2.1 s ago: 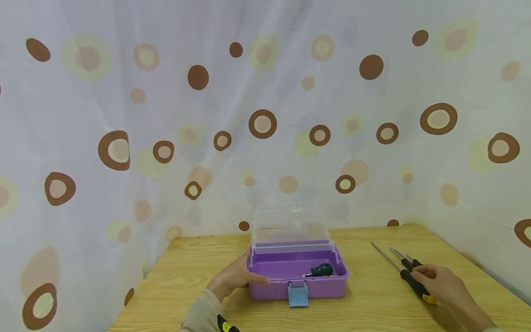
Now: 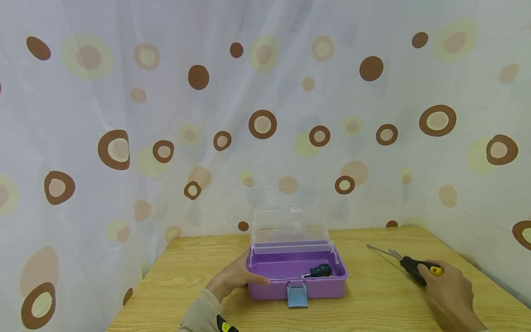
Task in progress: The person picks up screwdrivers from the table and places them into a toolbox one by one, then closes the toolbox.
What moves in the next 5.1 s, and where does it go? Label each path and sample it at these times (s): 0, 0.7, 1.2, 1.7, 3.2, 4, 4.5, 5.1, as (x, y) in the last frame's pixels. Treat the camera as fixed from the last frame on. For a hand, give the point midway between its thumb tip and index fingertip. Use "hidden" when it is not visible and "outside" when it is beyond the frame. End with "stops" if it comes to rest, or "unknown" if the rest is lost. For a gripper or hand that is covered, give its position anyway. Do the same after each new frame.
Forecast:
long screwdriver with black and yellow handle: (406, 261) (407, 256) (401, 249) (395, 245) (343, 242) (321, 248) (309, 261) (305, 272)
right hand: (423, 258) (427, 251) (420, 247) (418, 246) (367, 236) (343, 237) (327, 243) (329, 241)

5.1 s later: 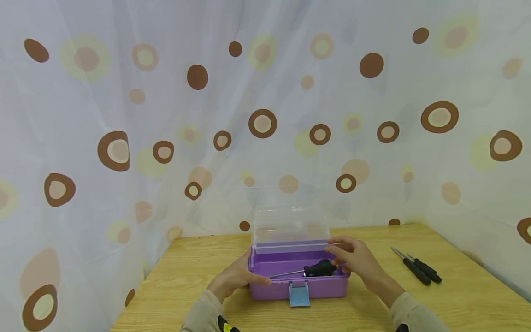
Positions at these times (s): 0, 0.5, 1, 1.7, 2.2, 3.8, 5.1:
right hand: (331, 240) (335, 237) (338, 235) (356, 237) (374, 234) unknown

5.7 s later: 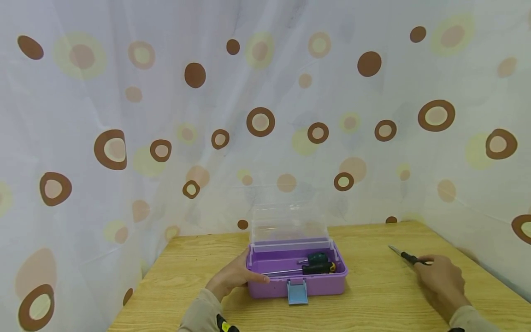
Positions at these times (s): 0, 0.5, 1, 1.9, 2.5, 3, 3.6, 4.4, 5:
medium screwdriver with dark green-black handle: (408, 257) (405, 254) (403, 245) (390, 239) (382, 237) (365, 240) (337, 254) (317, 258) (310, 269)
right hand: (418, 259) (420, 249) (420, 244) (411, 238) (404, 235) (389, 235) (354, 241) (330, 243) (329, 241)

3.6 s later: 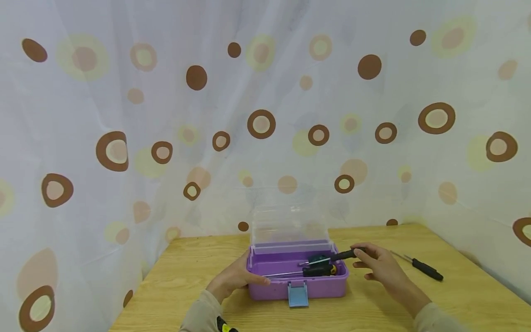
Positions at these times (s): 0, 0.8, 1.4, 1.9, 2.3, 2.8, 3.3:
medium screwdriver with dark green-black handle: (338, 256) (317, 260) (310, 271) stops
right hand: (355, 243) (330, 245) (330, 243) (334, 239) stops

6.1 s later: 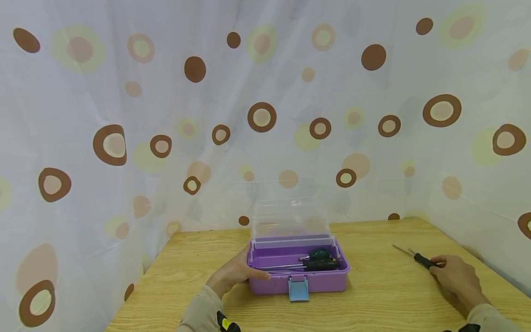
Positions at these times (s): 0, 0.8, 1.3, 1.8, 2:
thin black-handled screwdriver: hidden (421, 256) (412, 246) (396, 239) (386, 237)

